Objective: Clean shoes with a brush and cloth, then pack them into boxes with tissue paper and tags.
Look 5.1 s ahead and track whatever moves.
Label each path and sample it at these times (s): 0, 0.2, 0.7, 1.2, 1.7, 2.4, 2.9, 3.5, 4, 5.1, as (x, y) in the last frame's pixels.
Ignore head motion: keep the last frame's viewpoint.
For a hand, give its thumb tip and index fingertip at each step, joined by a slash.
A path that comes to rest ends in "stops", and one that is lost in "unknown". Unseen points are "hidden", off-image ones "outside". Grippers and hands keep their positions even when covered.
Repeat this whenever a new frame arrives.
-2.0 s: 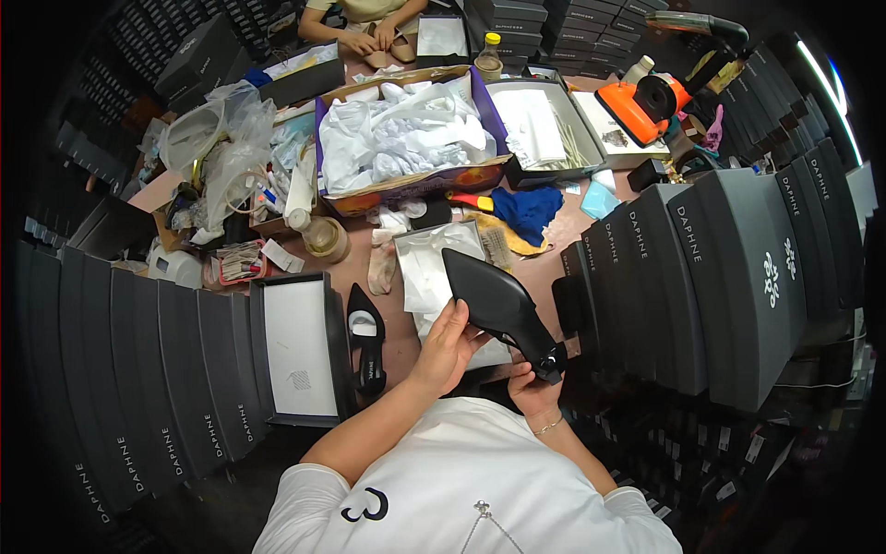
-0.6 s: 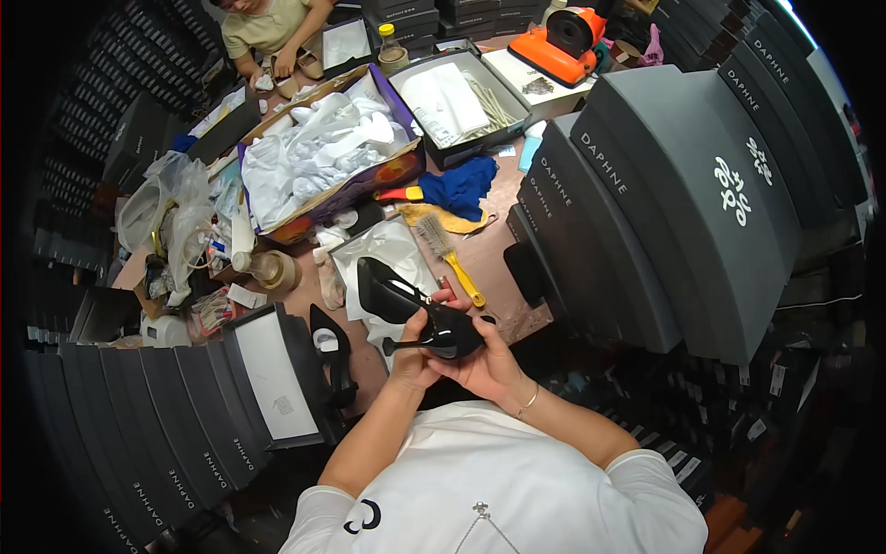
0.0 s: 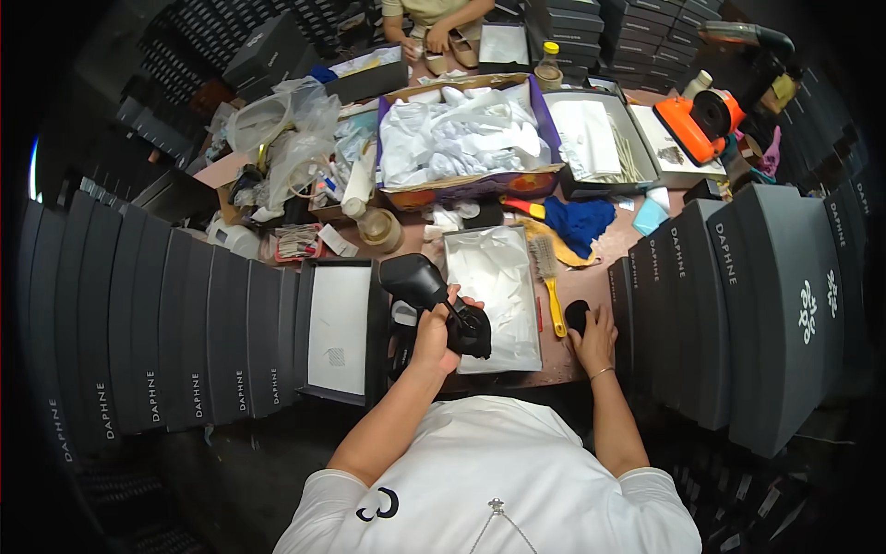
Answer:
black high-heeled shoe: (435, 298) (410, 290) (394, 269) (465, 298) (588, 346) (618, 345) (541, 369) (559, 392) (558, 354) hidden
black oval sponge: (577, 317) (543, 306) (431, 309) (581, 290) (581, 290) (581, 290) (581, 290) (581, 290) (581, 290) hidden
white fabric shoe bag: (493, 277) (493, 277) (493, 277) (493, 277) (492, 286) (489, 202) (504, 282) (508, 286) (507, 297) (553, 321)
left hand: (451, 289)/(459, 288) (431, 282)/(444, 285) (410, 270)/(439, 284) (482, 307)/(495, 296) (496, 266)/(492, 240) (472, 242)/(466, 236) (482, 337)/(482, 327) (514, 309)/(511, 304) (503, 270)/(506, 257) (548, 406)/(559, 402)
right hand: (579, 329)/(592, 309) (552, 304)/(550, 283) (455, 339)/(434, 320) (523, 360)/(480, 356) (586, 418)/(563, 378) (617, 429)/(597, 390) (552, 441)/(547, 393) (564, 471)/(557, 429) (564, 420)/(557, 383) (544, 360)/(556, 327)

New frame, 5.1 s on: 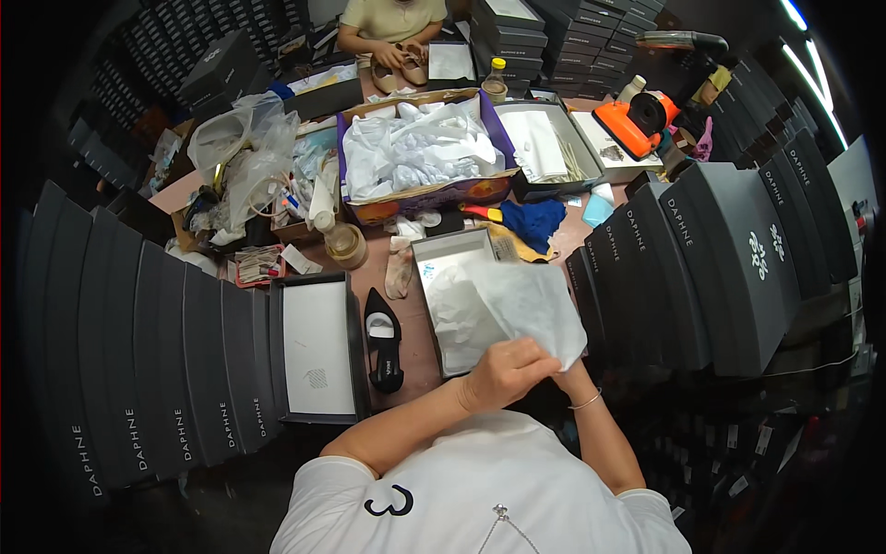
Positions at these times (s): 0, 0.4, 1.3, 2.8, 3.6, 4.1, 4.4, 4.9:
white fabric shoe bag: (530, 307) (532, 309) (547, 248) (561, 261) (561, 261) (547, 256) (556, 229) (464, 293)
white fabric shoe bag: (457, 298) (457, 298) (441, 266) (297, 248) stops
white ribbed wrapping sheet: hidden hidden (475, 325) (421, 295) (451, 308) (450, 303) (459, 305) (444, 305)
left hand: (550, 378)/(561, 370) (539, 414)/(546, 380) (415, 280)/(413, 271) (398, 315)/(403, 309) (358, 331)/(357, 326) (367, 328)/(365, 323) (377, 324)/(376, 320) (401, 313)/(404, 308)
right hand: (529, 344)/(534, 312) (525, 342)/(532, 315) (549, 271)/(560, 237) (477, 317)/(478, 271) (458, 310)/(457, 275) (555, 269)/(564, 250) (572, 251)/(579, 245) (467, 337)/(465, 319)

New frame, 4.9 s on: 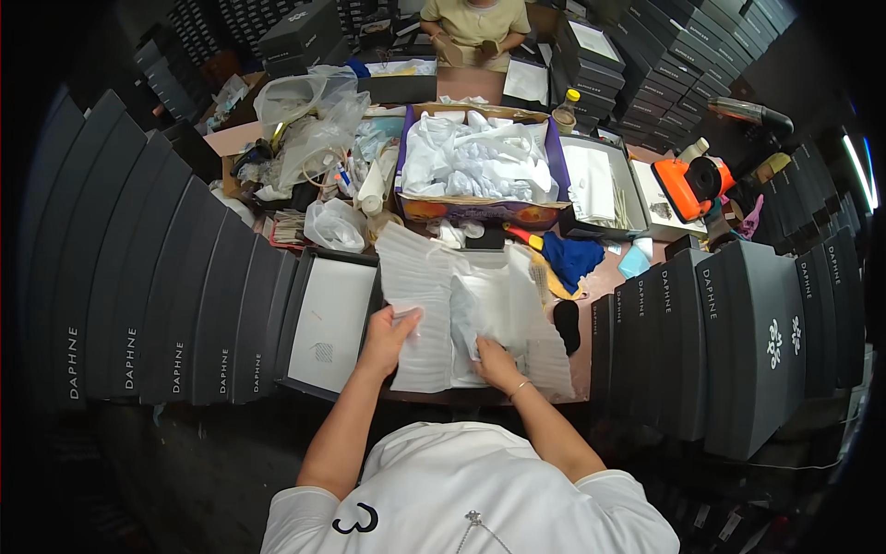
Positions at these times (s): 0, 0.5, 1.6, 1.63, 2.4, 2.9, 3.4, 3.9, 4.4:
black high-heeled shoe: (403, 344) (403, 344) (491, 317) (500, 318) (565, 322) (496, 311) (502, 313) (545, 329) (547, 332)
white fabric shoe bag: (335, 224) (335, 224) (336, 224) (334, 221) (499, 313) (476, 316) (476, 316) (518, 335) (523, 344)
white ribbed wrapping sheet: (464, 319) (507, 319) (474, 315) (474, 315) (474, 315) hidden hidden hidden hidden
dark gray shoebox base: (485, 319) (485, 319) (485, 319) (485, 319) (485, 319) (485, 319) (489, 324) (523, 335) (520, 339)
shoebox lid with white interior: (330, 323) (330, 323) (330, 323) (330, 323) (330, 323) (330, 323) (333, 329) (395, 348) hidden
left hand: (420, 316)/(424, 311) (450, 319)/(451, 307) (315, 219)/(314, 213) (310, 217)/(312, 211) (508, 355)/(506, 353) (362, 340)/(351, 320) (348, 365)/(332, 342) (367, 364)/(357, 351) (471, 358)/(482, 348)
right hand: (476, 355)/(479, 336) (486, 350)/(494, 327) (493, 385)/(496, 358) (499, 383)/(503, 357) (539, 409)/(551, 375) (504, 375)/(506, 330) (532, 362)/(530, 354) (561, 383)/(563, 380) (564, 397)/(561, 382)

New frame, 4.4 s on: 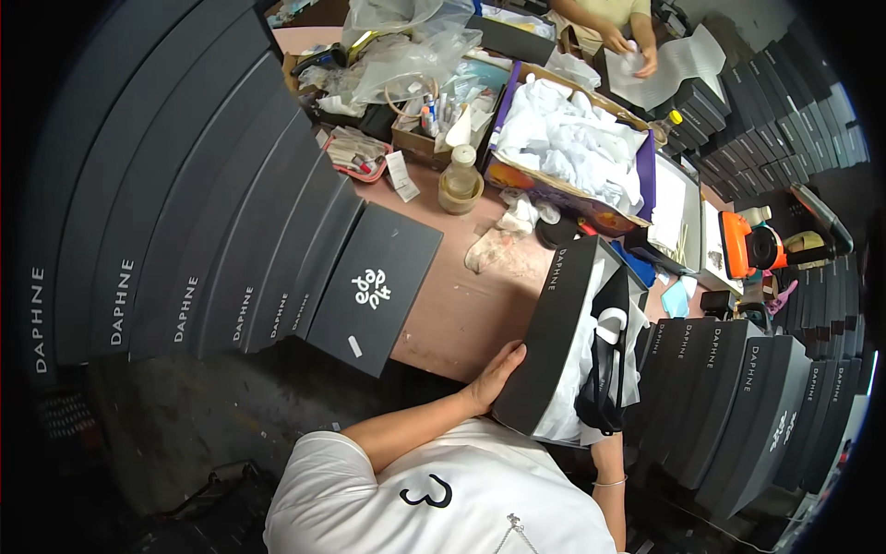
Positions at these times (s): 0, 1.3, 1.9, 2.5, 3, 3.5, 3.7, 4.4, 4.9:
black high-heeled shoe: (606, 349) (538, 76) stops
white fabric shoe bag: (581, 353) (516, 92) stops
dark gray shoebox base: (572, 343) (516, 98) stops
dark gray shoebox lid with white logo: (374, 288) (378, 284) (501, 325) (493, 303) (482, 305) stops
small white sticker: (354, 346) (354, 346) (504, 384) (496, 355) (481, 367) (472, 381) stops
left hand: (526, 351)/(531, 340) (359, 286)/(328, 260) (462, 318)/(443, 307) (446, 286)/(439, 277) (446, 316)/(433, 285) (463, 387)/(467, 374) (461, 383)/(466, 372) (467, 380)/(469, 371) (468, 379)/(469, 372)
right hand: (592, 412)/(593, 396) (522, 339)/(514, 336) (514, 356)/(520, 331) (521, 334)/(523, 310) (499, 358)/(511, 322) (488, 362)/(496, 333) stops

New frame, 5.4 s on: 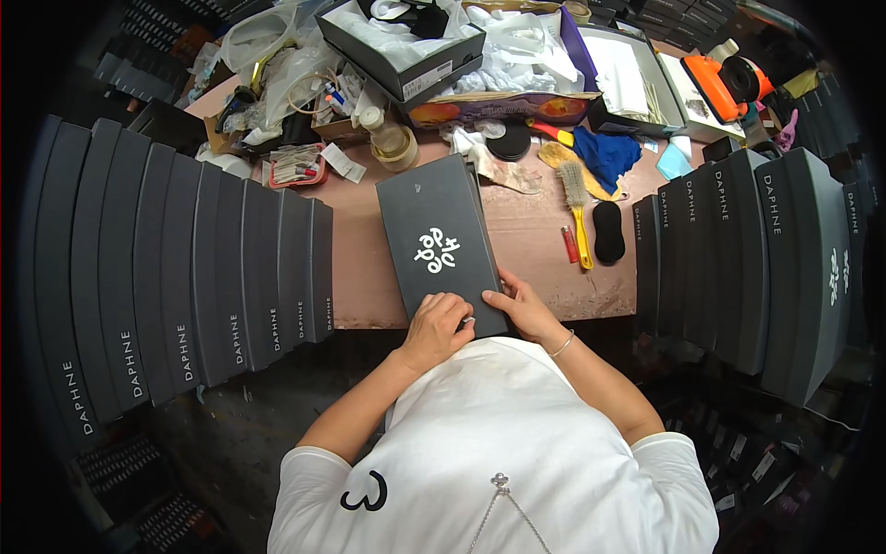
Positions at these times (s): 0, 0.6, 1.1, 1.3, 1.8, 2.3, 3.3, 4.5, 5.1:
dark gray shoebox lid with white logo: (440, 248) (439, 248) (441, 248) (442, 247) (444, 247) (444, 247) (443, 247) (438, 239) (412, 207)
small white sticker: (468, 320) (465, 318) (462, 316) (462, 313) (464, 315) (466, 316) (467, 316) (464, 309) (482, 303)
left hand: (470, 324)/(467, 314) (468, 321)/(465, 317) (451, 313)/(451, 307) (448, 318)/(447, 302) (454, 322)/(453, 312) (455, 311)/(451, 307) (454, 314)/(451, 309) (457, 316)/(452, 313) (479, 306)/(473, 306)
right hand: (483, 295)/(482, 270) (484, 294)/(483, 269) (486, 294)/(483, 269) (488, 293)/(485, 268) (489, 294)/(486, 268) (488, 295)/(485, 269) (487, 294)/(485, 269) (481, 291)/(482, 264) (508, 283)/(515, 258)

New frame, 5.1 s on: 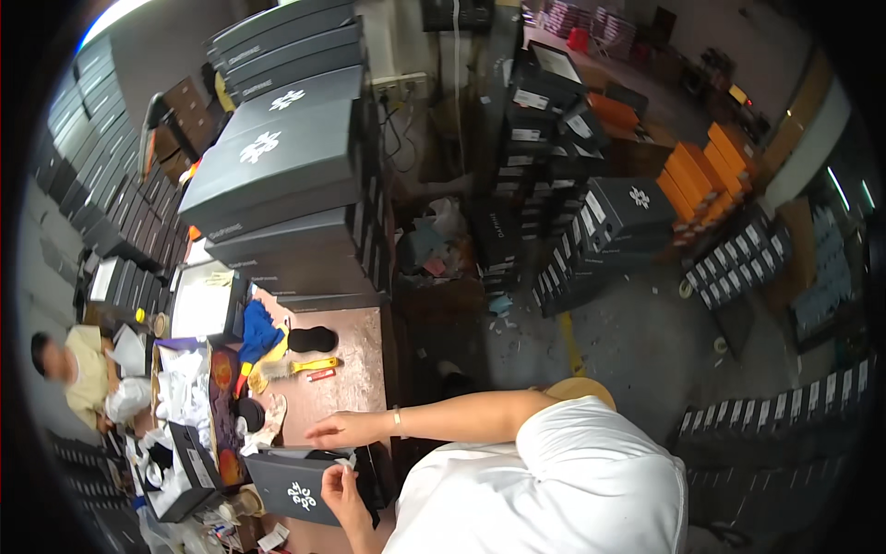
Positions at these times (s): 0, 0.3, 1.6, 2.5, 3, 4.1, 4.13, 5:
dark gray shoebox lid with white logo: (299, 490) (299, 490) (299, 490) (299, 490) (321, 513) (293, 551) stops
dark gray shoebox base: hidden hidden hidden (316, 446) (316, 477) (276, 490) stops
small white sticker: (345, 464) (389, 413) hidden hidden hidden hidden hidden hidden
black high-heeled shoe: hidden hidden hidden (323, 465) (323, 465) (360, 495) (367, 497) (320, 499)
white tissue paper wad: hidden hidden hidden hidden (316, 470) (316, 482) (319, 488) (310, 500)
left hand: (346, 467)/(348, 470) (388, 415)/(389, 417) (449, 376)/(443, 381) (415, 403)/(420, 414) (364, 496)/(326, 518) (283, 490)/(307, 471) (288, 491)/(310, 470) (290, 522)/(297, 496)
right hand: (318, 448)/(309, 437) (401, 414)/(393, 408) (463, 306)/(461, 301) (466, 346)/(466, 349) (353, 447)/(322, 431) (307, 492)/(308, 501) (307, 496)/(306, 503) (310, 515)/(297, 504)

